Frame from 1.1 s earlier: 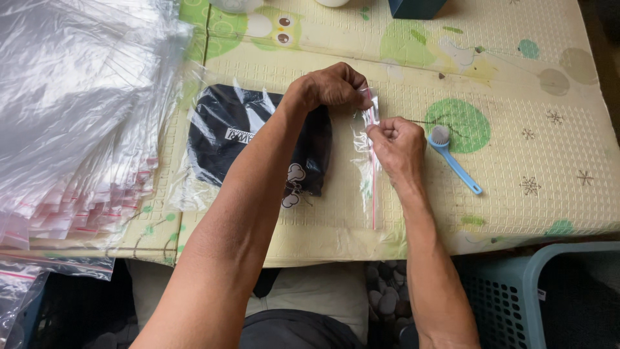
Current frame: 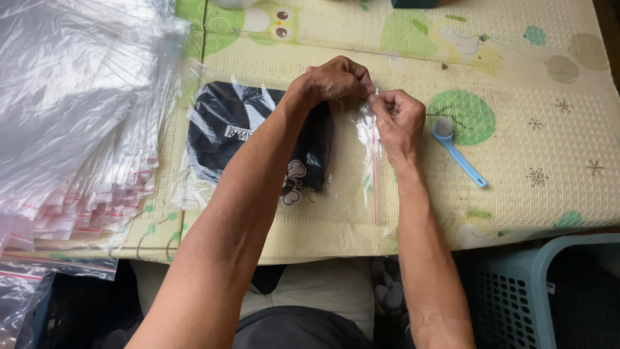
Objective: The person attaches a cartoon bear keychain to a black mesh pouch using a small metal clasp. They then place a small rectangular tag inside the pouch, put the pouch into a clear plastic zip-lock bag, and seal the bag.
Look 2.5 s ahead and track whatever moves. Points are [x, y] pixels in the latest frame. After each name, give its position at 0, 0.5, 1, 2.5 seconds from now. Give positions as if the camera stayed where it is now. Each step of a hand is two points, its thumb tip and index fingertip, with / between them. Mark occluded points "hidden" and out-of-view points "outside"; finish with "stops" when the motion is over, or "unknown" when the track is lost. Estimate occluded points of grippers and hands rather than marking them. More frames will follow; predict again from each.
left hand: [367, 93]/[366, 96] [375, 93]/[362, 98] [371, 94]/[366, 97] [373, 94]/[349, 92]
right hand: [372, 99]/[371, 105] [374, 109]/[369, 117] [371, 154]/[366, 165] [367, 230]/[367, 235]

